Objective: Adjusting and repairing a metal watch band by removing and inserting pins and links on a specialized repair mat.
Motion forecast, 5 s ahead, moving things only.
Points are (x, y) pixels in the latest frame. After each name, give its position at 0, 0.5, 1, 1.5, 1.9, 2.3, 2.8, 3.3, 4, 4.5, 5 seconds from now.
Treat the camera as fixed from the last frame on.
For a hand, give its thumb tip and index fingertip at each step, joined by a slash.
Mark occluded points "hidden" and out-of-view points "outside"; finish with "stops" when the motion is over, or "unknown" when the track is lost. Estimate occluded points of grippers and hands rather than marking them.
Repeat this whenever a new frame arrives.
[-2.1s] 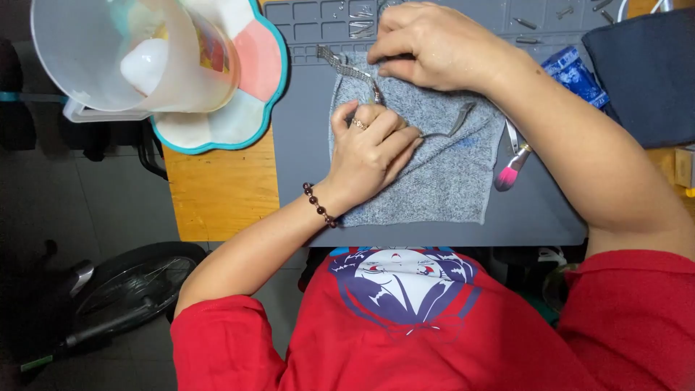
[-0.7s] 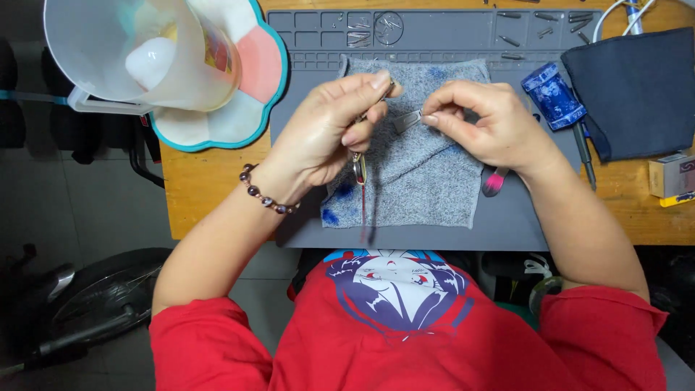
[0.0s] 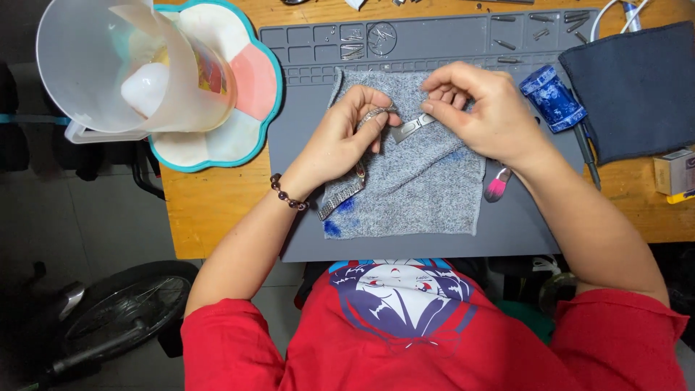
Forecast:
metal wristwatch with link band: (361, 169) (354, 168) (355, 171) (360, 183) stops
metal band section with clasp: (414, 126) (400, 133) (408, 118) (421, 114) (423, 118) (416, 122) (417, 121) (414, 124) (412, 127) (427, 140) (427, 139)
left hand: (384, 116)/(386, 109) (375, 108)/(380, 101) (382, 113)/(386, 108) (399, 131)/(399, 127) (396, 131)/(397, 127) (397, 130)/(398, 123) (395, 127)/(401, 119) (394, 127)/(403, 118) (400, 131)/(405, 123) (396, 131)/(399, 126) (396, 132)/(398, 126)
right hand: (424, 105)/(425, 89) (404, 124)/(407, 119) (412, 111)/(414, 110) (428, 117)/(417, 102) (426, 125)/(417, 112) (428, 118)/(409, 115) (430, 124)/(413, 118) (424, 123)/(408, 120) (422, 128)/(408, 121) (428, 88)/(426, 84) (418, 93)/(423, 99)

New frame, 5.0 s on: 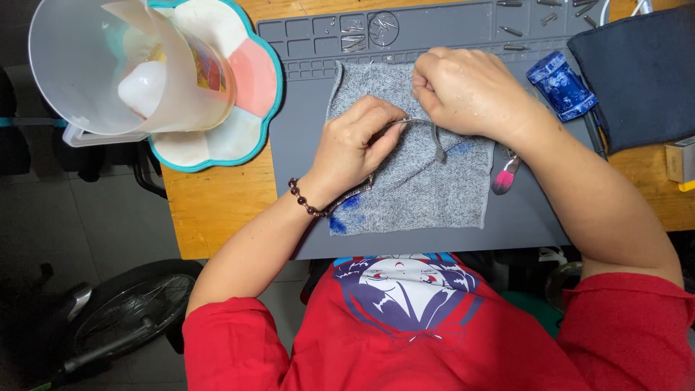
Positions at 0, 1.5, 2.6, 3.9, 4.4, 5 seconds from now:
metal band section with clasp: (432, 131) (422, 129) hidden (413, 113) stops
small metal pin: (416, 92) (414, 114) hidden hidden hidden hidden
right hand: (423, 84)/(427, 91) (419, 113)/(420, 111) (410, 119)/(402, 117) (416, 114)/(413, 109) (411, 117)/(409, 111) (412, 118)/(408, 115)

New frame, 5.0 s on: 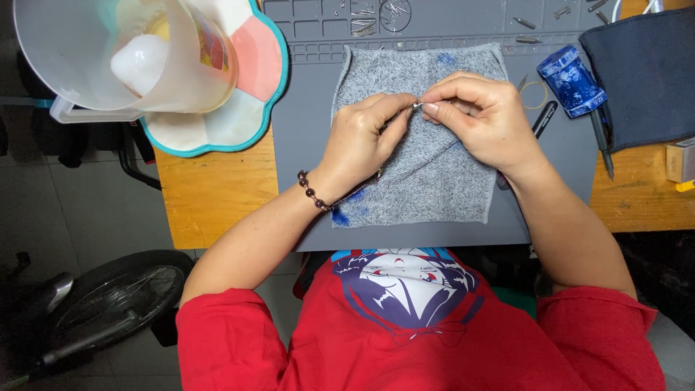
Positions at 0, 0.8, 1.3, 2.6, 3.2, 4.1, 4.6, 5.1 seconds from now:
metal wristwatch with link band: (378, 173) (377, 173) (384, 178) (426, 124) (430, 116) (421, 111) (430, 111) (431, 113)
metal band section with clasp: (424, 105) (423, 99) (440, 105) (463, 116) (461, 110) (466, 103) (462, 107) (458, 110)
left hand: (407, 113)/(414, 101) (409, 105)/(425, 94) (417, 114)/(432, 103) (443, 136)/(439, 111) (442, 123)/(452, 94) (438, 119)/(441, 91) (438, 117)/(445, 98) (435, 118)/(444, 100)
right hand: (425, 108)/(421, 104) (433, 94)/(423, 97) (443, 109)/(439, 109) (453, 133)/(455, 106) (451, 119)/(453, 100) (458, 114)/(464, 92) (453, 115)/(456, 95) (447, 122)/(449, 96)

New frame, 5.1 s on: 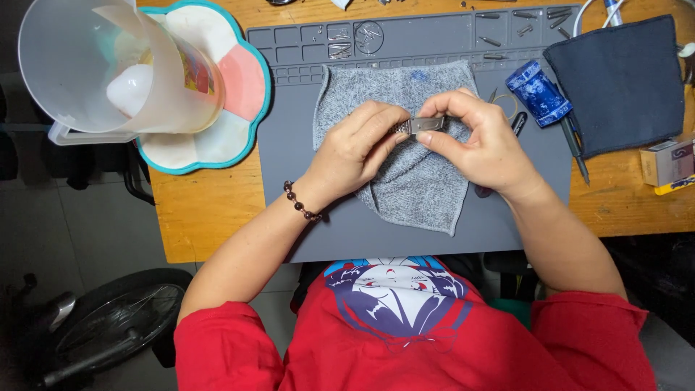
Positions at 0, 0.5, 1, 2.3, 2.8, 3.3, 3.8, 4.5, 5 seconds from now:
metal wristwatch with link band: (400, 128) (402, 131) (404, 134) (423, 116) (412, 107) (394, 118) (436, 133) (428, 138) (418, 137)
metal band section with clasp: (428, 125) (427, 128) (426, 134) (430, 118) (426, 142) (404, 149) (445, 170) (430, 157) (422, 161)
black tweezers: (574, 150) (574, 150) (574, 150) (574, 150) (574, 150) (574, 150) (574, 150) (574, 150) (606, 114)
left hand: (404, 133)/(410, 116) (407, 136)/(410, 118) (406, 138)/(410, 122) (414, 129)/(427, 100) (417, 143)/(428, 127) (395, 138)/(395, 117) (427, 155)/(439, 123) (415, 135)/(420, 122) (408, 133)/(408, 113)
right hand: (418, 136)/(418, 112) (422, 138)/(419, 114) (420, 136)/(412, 132) (437, 117)/(422, 126) (425, 142)/(410, 140) (416, 147)/(408, 147) (366, 182)/(354, 153) (598, 153)/(608, 147) (643, 145)/(657, 143)

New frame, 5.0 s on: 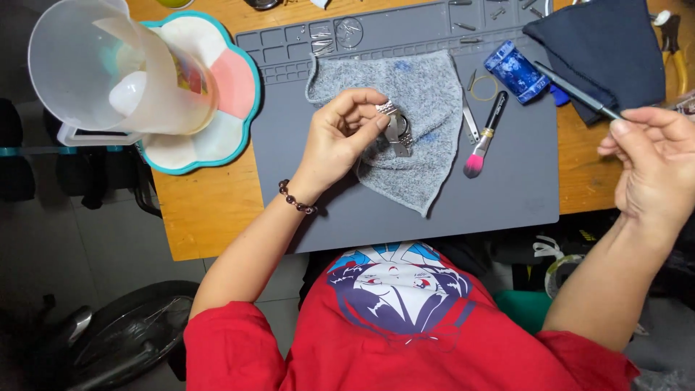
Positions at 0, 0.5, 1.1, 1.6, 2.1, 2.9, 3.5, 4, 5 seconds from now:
metal wristwatch with link band: (394, 124) (402, 126) (416, 106) (438, 95) (429, 94) (417, 101) (416, 102) (430, 95) (427, 92)
metal band section with clasp: (400, 147) (398, 141) (396, 128) (412, 109) (395, 97) (386, 100) (390, 104) (398, 98) (399, 95)
black tweezers: (578, 91) (647, 76) (468, 91) (475, 97) (464, 96) (452, 101) (463, 109) (468, 100) (454, 90)
left hand: (384, 121)/(383, 102) (400, 124)/(415, 117) (409, 116)/(419, 110) (416, 103)/(419, 108) (409, 100)/(419, 100) (406, 98)/(409, 105) (411, 103)/(413, 109) (406, 96)/(420, 97) (420, 95)/(411, 112)
right hand: (617, 118)/(630, 114) outside/(683, 55) (416, 119)/(414, 79) (425, 108)/(429, 89) (416, 104)/(422, 82) (418, 102)/(413, 85) (418, 102)/(415, 92) (419, 110)/(423, 89) (458, 102)/(442, 76)

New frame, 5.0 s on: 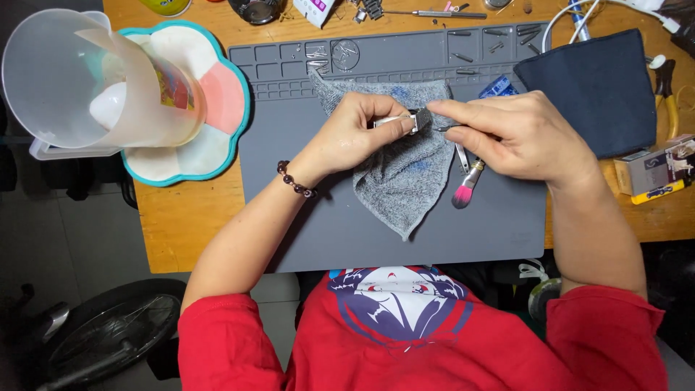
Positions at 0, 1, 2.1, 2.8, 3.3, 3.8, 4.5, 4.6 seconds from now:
metal wristwatch with link band: (419, 121) (427, 133) (424, 141) stops
metal band section with clasp: (391, 121) (402, 134) (403, 140) stops
black tweezers: (445, 124) (442, 137) (446, 152) stops
left hand: (412, 123)/(402, 138) (412, 137)/(427, 133) (413, 150)/(421, 138) stops
right hand: (449, 133)/(435, 107) (421, 136)/(420, 120) (425, 144)/(419, 132) stops

